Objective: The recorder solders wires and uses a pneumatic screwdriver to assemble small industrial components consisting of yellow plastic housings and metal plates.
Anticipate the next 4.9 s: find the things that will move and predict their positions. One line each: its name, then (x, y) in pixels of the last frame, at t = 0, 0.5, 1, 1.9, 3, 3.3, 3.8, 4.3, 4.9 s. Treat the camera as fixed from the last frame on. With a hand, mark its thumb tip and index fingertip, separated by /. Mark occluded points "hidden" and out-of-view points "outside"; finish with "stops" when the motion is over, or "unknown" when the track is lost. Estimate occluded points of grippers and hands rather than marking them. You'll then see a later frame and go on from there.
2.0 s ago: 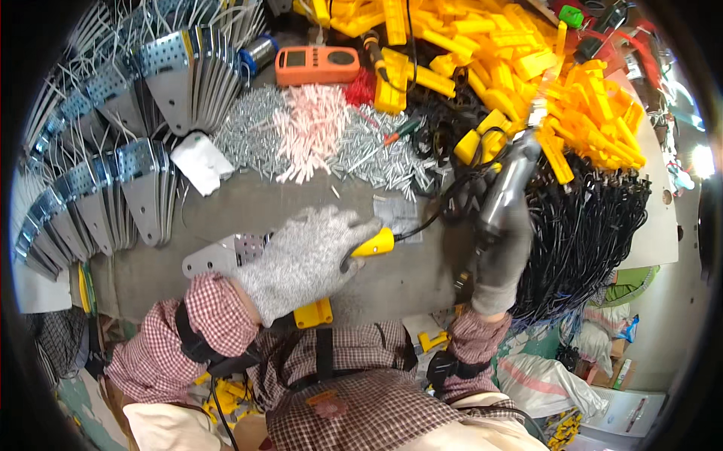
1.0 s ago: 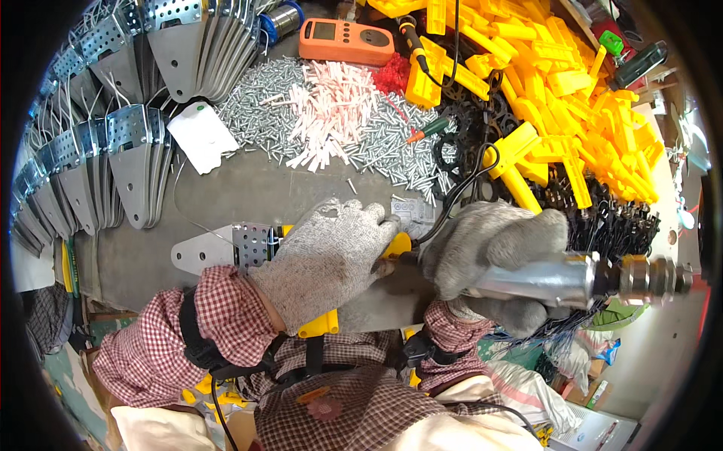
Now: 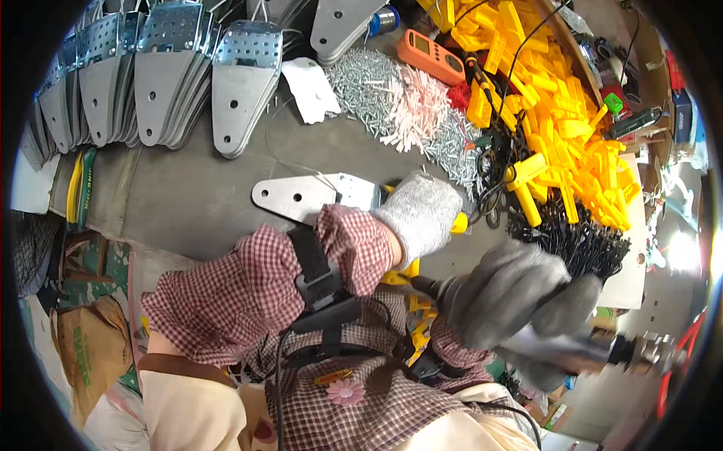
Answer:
silver pneumatic screwdriver: (546, 344) (514, 341) (536, 326) (508, 214) (507, 226) stops
yellow-handled heating tool with cord: (384, 205) (383, 210) (379, 206) (384, 226) (361, 237) (372, 227) (391, 229) (393, 236) (386, 235)
left hand: (442, 224)/(435, 212) (448, 231)/(439, 213) (443, 234)/(432, 215) (399, 229)/(395, 194) (396, 157)/(380, 171) (322, 230)/(328, 252) (413, 168)/(419, 160) (407, 204)/(411, 199) (412, 215)/(406, 212)
right hand: (559, 390)/(533, 323) (527, 386)/(525, 322) (538, 369)/(523, 302) (435, 183)/(474, 154) (574, 132)/(573, 112) (446, 183)/(446, 172) (447, 228)/(448, 217) (426, 248)/(426, 234) (417, 251)/(414, 237)

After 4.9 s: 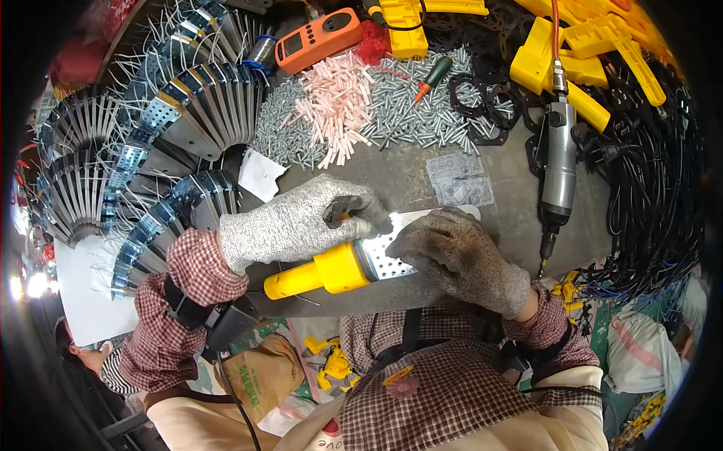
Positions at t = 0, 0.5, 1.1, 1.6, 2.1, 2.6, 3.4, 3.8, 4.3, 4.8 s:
silver pneumatic screwdriver: (558, 169) (558, 169) (558, 169) (558, 169) (558, 169) (558, 169) (558, 169) (558, 169) (558, 169) (568, 154)
yellow-handled heating tool with cord: (348, 266) (347, 268) (356, 259) (352, 255) (363, 260) (359, 257) (360, 257) (360, 258) (363, 255) (351, 248)
left hand: (372, 232)/(379, 225) (370, 244)/(374, 231) (384, 286)/(371, 232) (380, 275)/(361, 235) (390, 286)/(371, 229) (389, 278)/(369, 227) (392, 278)/(370, 232) (391, 283)/(369, 233) (391, 271)/(370, 225) (374, 253)/(352, 223)
right hand: (409, 262)/(396, 249) (411, 269)/(396, 254) (394, 270)/(379, 251) (405, 287)/(376, 261) (396, 280)/(385, 264) (389, 266)/(389, 258) (390, 267)/(391, 256) (392, 271)/(383, 260) (391, 265)/(384, 246) (551, 161)/(563, 122)

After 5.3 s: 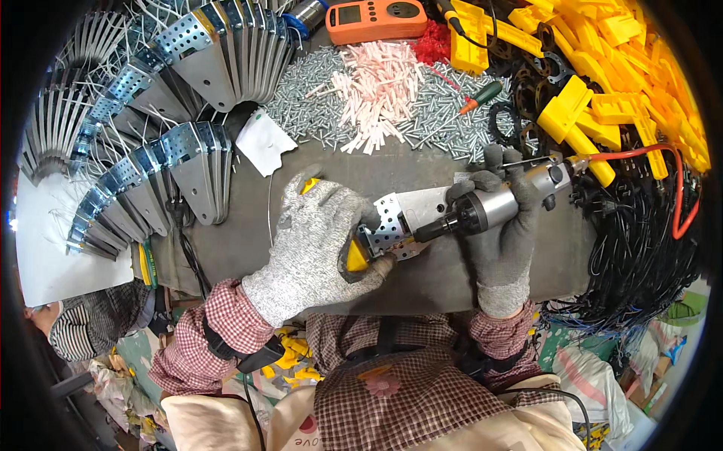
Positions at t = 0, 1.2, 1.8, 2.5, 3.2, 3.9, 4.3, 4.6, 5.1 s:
silver pneumatic screwdriver: (497, 204) (494, 193) (495, 182) (500, 185) (490, 209) (509, 241) (502, 233) (505, 233) (499, 231)
yellow-handled heating tool with cord: (358, 248) (362, 240) (362, 242) (339, 253) (352, 268) (350, 264) stops
left hand: (376, 263)/(369, 222) (373, 240)/(372, 217) (361, 243)/(363, 214) (328, 300)/(305, 238) (315, 304)/(292, 266) (314, 297)/(293, 266) (317, 298)/(293, 265) (315, 299)/(293, 265) (311, 295)/(296, 260)
right hand: (522, 177)/(513, 154) (520, 171)/(512, 133) (521, 142)/(500, 112) (554, 165)/(524, 108) (514, 184)/(500, 155) (537, 224)/(528, 178) (530, 219)/(516, 181) (528, 211)/(511, 176) (518, 206)/(499, 183)

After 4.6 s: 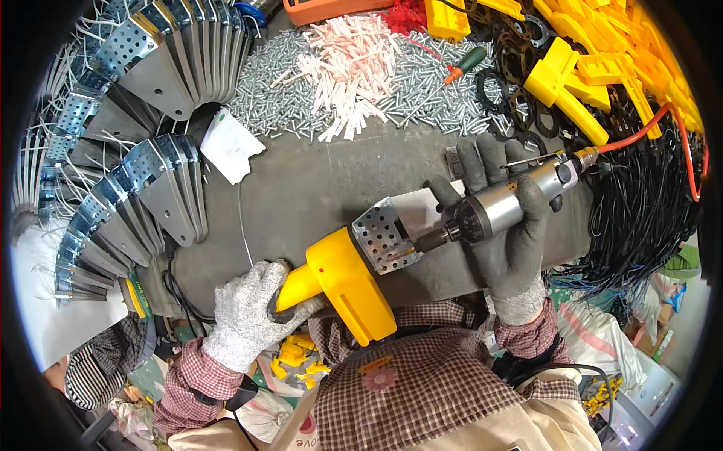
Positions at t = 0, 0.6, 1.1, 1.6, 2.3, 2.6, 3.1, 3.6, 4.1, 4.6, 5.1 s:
silver pneumatic screwdriver: (502, 204) (494, 203) (524, 140) (562, 156) stops
yellow-handled heating tool with cord: (342, 260) (339, 259) (424, 277) (362, 298) (338, 222) (338, 222) (338, 222) (338, 222) (338, 222) (333, 225) (324, 201)
white paper piece: (230, 145) (230, 145) (230, 145) (230, 145) (230, 145) (230, 145) (217, 140) (222, 180) (221, 157) (363, 307) hidden
left hand: (316, 303)/(285, 272) (311, 299)/(287, 266) (401, 356)/(402, 325) (293, 279)/(321, 248) (270, 141)/(223, 114) (270, 151)/(223, 109) (232, 171)/(172, 108) (225, 168)/(228, 140) (230, 168)/(209, 151) (362, 322)/(363, 302) (420, 217)/(391, 159)
right hand: (529, 184)/(505, 147) (518, 179)/(494, 155) (517, 141)/(502, 83) (66, 325)/(44, 282) outside outside (246, 57)/(249, 22) (233, 158)/(216, 130) (248, 155)/(242, 132) (330, 187)/(293, 167) outside

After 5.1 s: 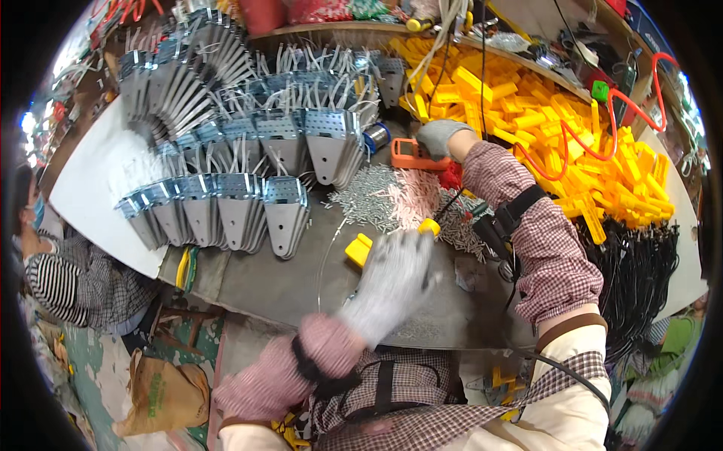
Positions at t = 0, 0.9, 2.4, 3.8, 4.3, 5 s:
yellow plastic housing: (469, 170) (469, 170) (469, 170) (433, 323) (374, 303) (374, 315)
metal plate with perforated bracket: hidden hidden (440, 286) (439, 286) (421, 306) (423, 305)
left hand: (431, 286)/(422, 250) (295, 424)/(292, 418) (382, 329)/(401, 270) (406, 335)/(400, 281) (373, 354)/(391, 289) (367, 365)/(399, 312)
right hand: (432, 154)/(424, 147) (371, 376)/(356, 357) (394, 322)/(387, 301) (463, 347)/(468, 301) (458, 256)/(461, 243) (410, 303)/(411, 293)

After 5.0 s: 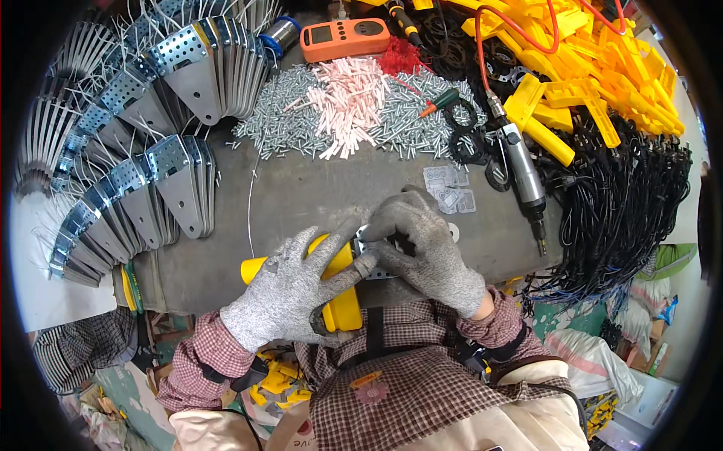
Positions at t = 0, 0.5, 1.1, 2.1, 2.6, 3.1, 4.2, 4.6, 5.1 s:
silver pneumatic screwdriver: (523, 170) (523, 170) (523, 170) (523, 170) (523, 170) (523, 170) (470, 199) stops
yellow plastic housing: (331, 282) (333, 284) (342, 287) (342, 291) (348, 293) (350, 292) (349, 285) stops
metal plate with perforated bracket: (395, 246) (392, 243) (402, 236) (392, 230) (400, 230) (397, 228) (402, 241) stops
left hand: (345, 332)/(366, 259) (352, 335)/(372, 264) (350, 328)/(375, 261) (356, 341)/(364, 246) (360, 336)/(364, 245) (363, 331)/(379, 259) (364, 333)/(379, 265) (366, 333)/(383, 265) (368, 335)/(383, 269)
right hand: (377, 249)/(374, 235) (373, 253)/(361, 233) (417, 145)/(424, 131) (386, 277)/(378, 263) (378, 285)/(370, 263) (403, 272)/(400, 249) (502, 172)/(492, 150) stops

